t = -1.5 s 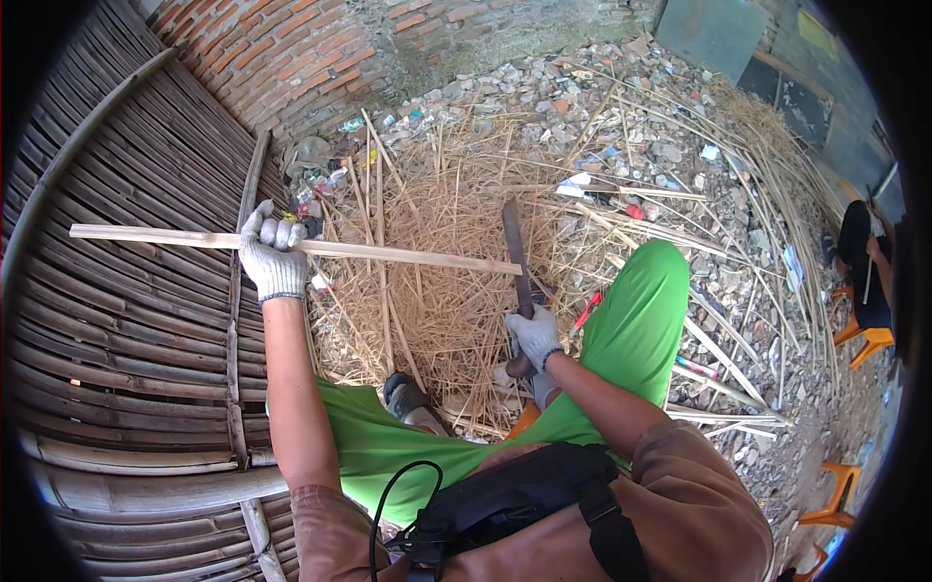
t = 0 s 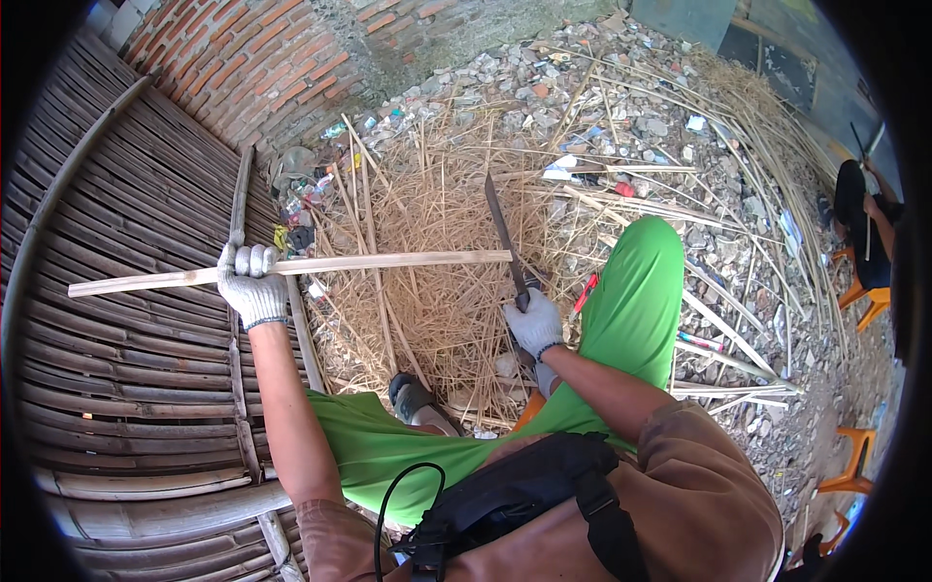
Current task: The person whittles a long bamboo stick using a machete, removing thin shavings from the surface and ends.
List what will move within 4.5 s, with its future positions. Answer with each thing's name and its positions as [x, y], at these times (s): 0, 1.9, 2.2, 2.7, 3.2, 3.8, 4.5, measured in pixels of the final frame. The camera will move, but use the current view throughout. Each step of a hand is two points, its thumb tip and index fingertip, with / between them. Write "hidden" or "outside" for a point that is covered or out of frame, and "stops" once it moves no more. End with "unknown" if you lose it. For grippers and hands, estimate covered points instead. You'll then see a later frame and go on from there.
long flat bamboo stick: [306, 266] [440, 321] [458, 266] [223, 219] [320, 304] [374, 357] [386, 362]
machete with curved handle: [517, 272] [503, 267] [514, 281] [539, 185] [591, 150] [574, 196] [573, 167]
left hand: [225, 242]/[235, 233] [625, 401]/[626, 376] [637, 327]/[628, 309] [123, 141]/[133, 141] [186, 321]/[196, 320] [298, 377]/[314, 364] [369, 397]/[370, 397]
right hand: [506, 305]/[523, 309] [511, 311]/[522, 308] [513, 312]/[522, 307] [529, 219]/[529, 217] [569, 199]/[581, 191] [560, 233]/[573, 228] [564, 212]/[570, 203]

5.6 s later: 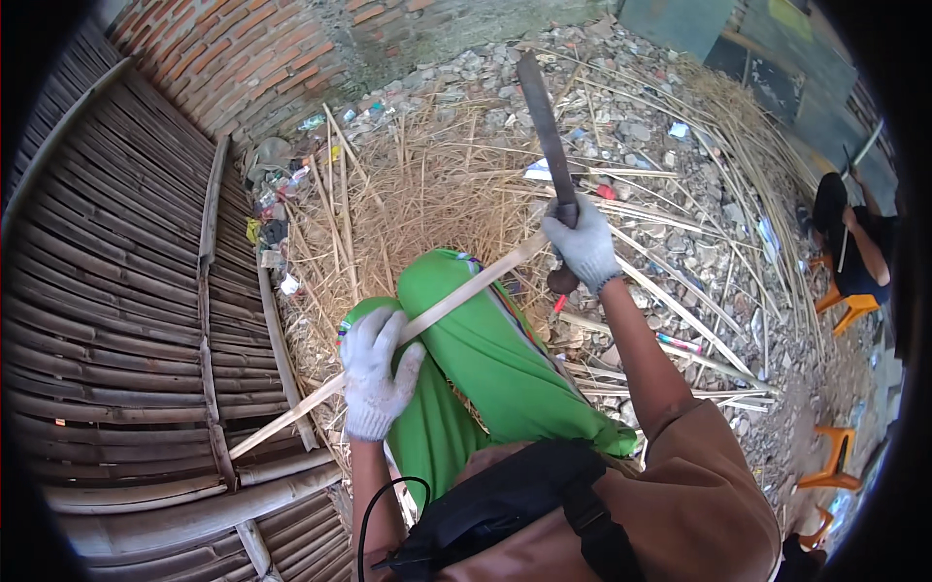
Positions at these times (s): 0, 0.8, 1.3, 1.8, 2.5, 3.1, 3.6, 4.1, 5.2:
long flat bamboo stick: [408, 330] [406, 333] [404, 340] [392, 345] [397, 344] [401, 339] [402, 337] [301, 282] [260, 317]
machete with curved handle: [561, 178] [580, 228] [577, 237] [565, 249] [542, 263] [552, 246] [593, 233] [558, 175] [428, 342]
left hand: [418, 352]/[400, 319] [498, 286]/[491, 263] [467, 304]/[462, 278] [467, 302]/[460, 279] [466, 300]/[460, 279] [395, 348]/[373, 323] [370, 368]/[353, 344] [239, 341]/[239, 298] [266, 333]/[214, 316]
right hand: [548, 220]/[555, 213] [576, 268]/[578, 265] [574, 272]/[574, 277] [567, 275]/[567, 284] [547, 290]/[543, 294] [558, 276]/[559, 285] [593, 255]/[591, 265] [545, 184]/[545, 195] [428, 356]/[436, 352]

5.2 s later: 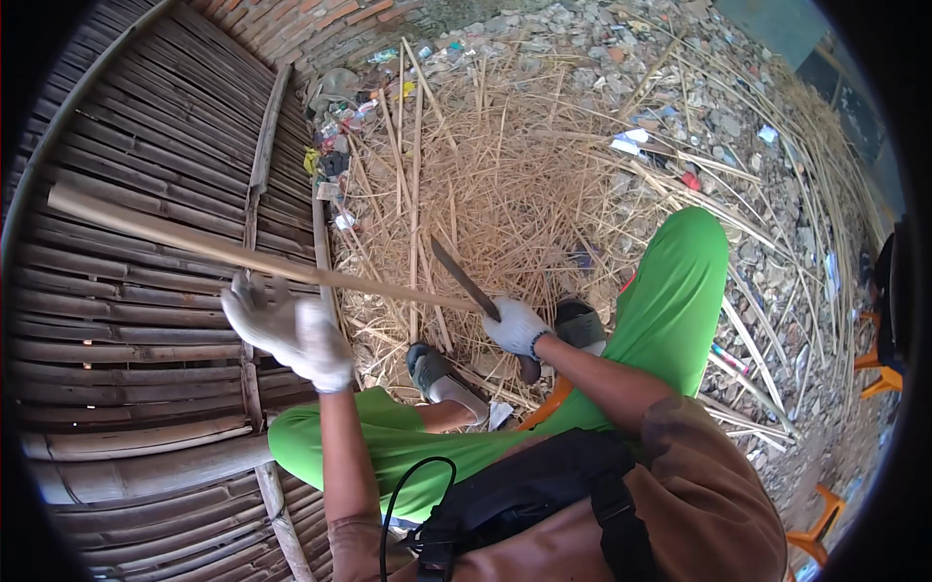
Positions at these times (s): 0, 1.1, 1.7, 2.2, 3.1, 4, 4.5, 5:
long flat bamboo stick: [309, 274] [282, 320] [265, 302] [313, 290] [446, 181] [504, 139] [506, 140] [522, 135]
machete with curved handle: [486, 304] [518, 275] [512, 278] [507, 277] [719, 262] [654, 277] [642, 268] [640, 248]
left hand: [315, 293]/[256, 268] [223, 296]/[218, 257] [281, 275]/[273, 255] [327, 262]/[324, 246] [478, 157]/[480, 141] [535, 121]/[537, 109] [540, 125]/[540, 115] [549, 122]/[550, 109]
right hand: [484, 320]/[493, 316] [512, 284]/[519, 286] [506, 287]/[513, 287] [501, 287]/[506, 286] [710, 278]/[707, 277] [651, 299]/[654, 292] [641, 284]/[644, 287] [637, 271]/[640, 273]

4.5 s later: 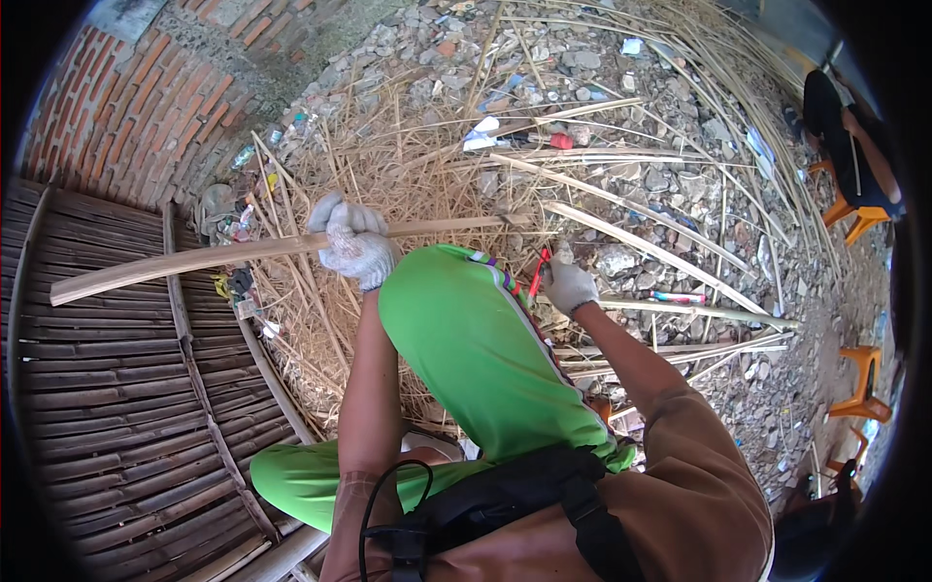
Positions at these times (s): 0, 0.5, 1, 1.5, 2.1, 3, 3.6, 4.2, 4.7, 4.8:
long flat bamboo stick: [315, 242] [322, 232] [319, 243] [319, 239] [316, 250] [312, 263] [314, 236] [290, 257] [303, 259] [300, 265]
machete with curved handle: [542, 258] [533, 237] [526, 244] [528, 233] [537, 247] [522, 256] [538, 247] [536, 255] [536, 250] [534, 258]
left hand: [338, 208]/[335, 197] [341, 203]/[339, 188] [328, 209]/[320, 199] [330, 205]/[322, 197] [325, 219]/[317, 210] [319, 230]/[312, 227] [307, 229]/[326, 164] [241, 231]/[285, 203] [236, 242]/[277, 212] [236, 245]/[276, 217]
right hand: [547, 274]/[553, 274] [539, 263]/[545, 261] [531, 262]/[537, 261] [529, 258]/[537, 256] [534, 268]/[542, 268] [527, 284]/[534, 276] [544, 278]/[551, 278] stops

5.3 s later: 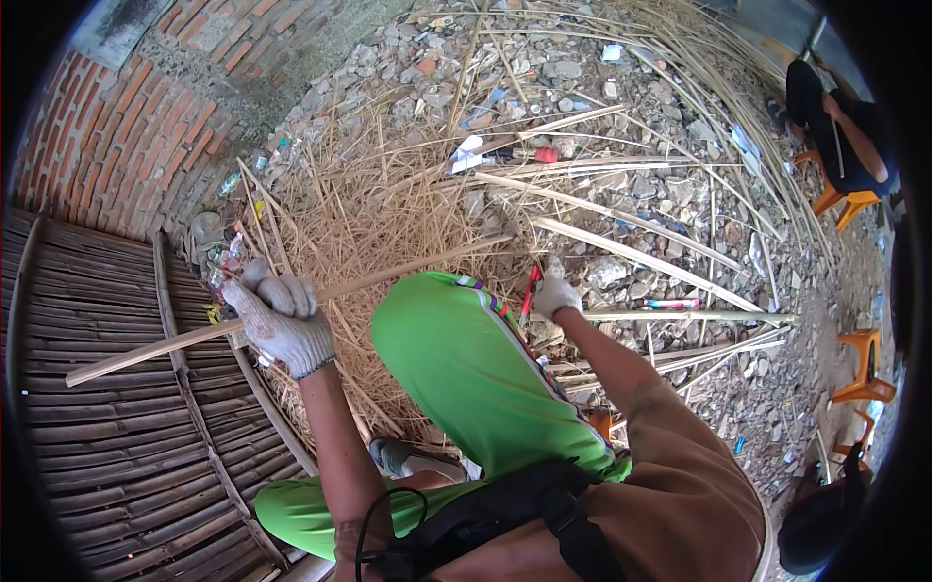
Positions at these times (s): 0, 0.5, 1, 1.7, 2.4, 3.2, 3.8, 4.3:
long flat bamboo stick: [299, 301] [306, 312] [310, 307] [316, 312] [317, 314] [317, 320] [318, 316] [337, 319]
machete with curved handle: [533, 266] [532, 286] [531, 268] [526, 266] [523, 269] [518, 264] [519, 277] [526, 276]
left hand: [222, 291]/[261, 264] [229, 307]/[263, 276] [235, 303]/[265, 273] [230, 307]/[253, 292] [234, 304]/[256, 295] [241, 317]/[257, 307] [241, 311]/[260, 304] [282, 326]/[283, 308]

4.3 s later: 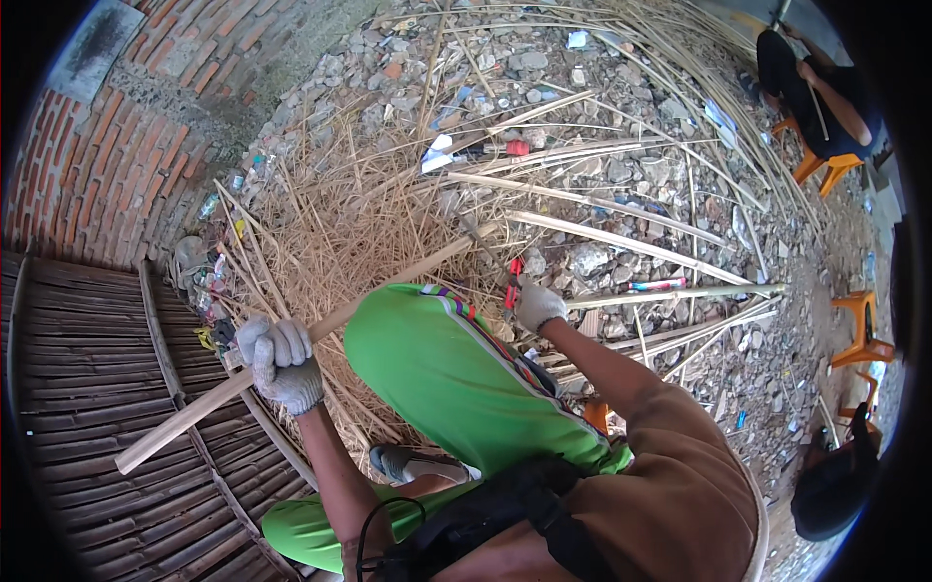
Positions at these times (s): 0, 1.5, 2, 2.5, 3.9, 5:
long flat bamboo stick: [317, 332] [321, 336] [320, 339] [310, 351] [170, 437] [196, 368]
machete with curved handle: [507, 271] [516, 270] [518, 266] [520, 262] [317, 233] [268, 390]
left hand: [264, 344]/[264, 325] [312, 357]/[311, 353] [320, 364]/[315, 353] [330, 355]/[323, 362] [174, 415]/[174, 400] [234, 376]/[218, 341]
right hand: [516, 298]/[522, 293] [520, 287]/[530, 285] [523, 283]/[535, 286] [527, 292]/[537, 289] [345, 254]/[305, 217] [236, 372]/[229, 336]

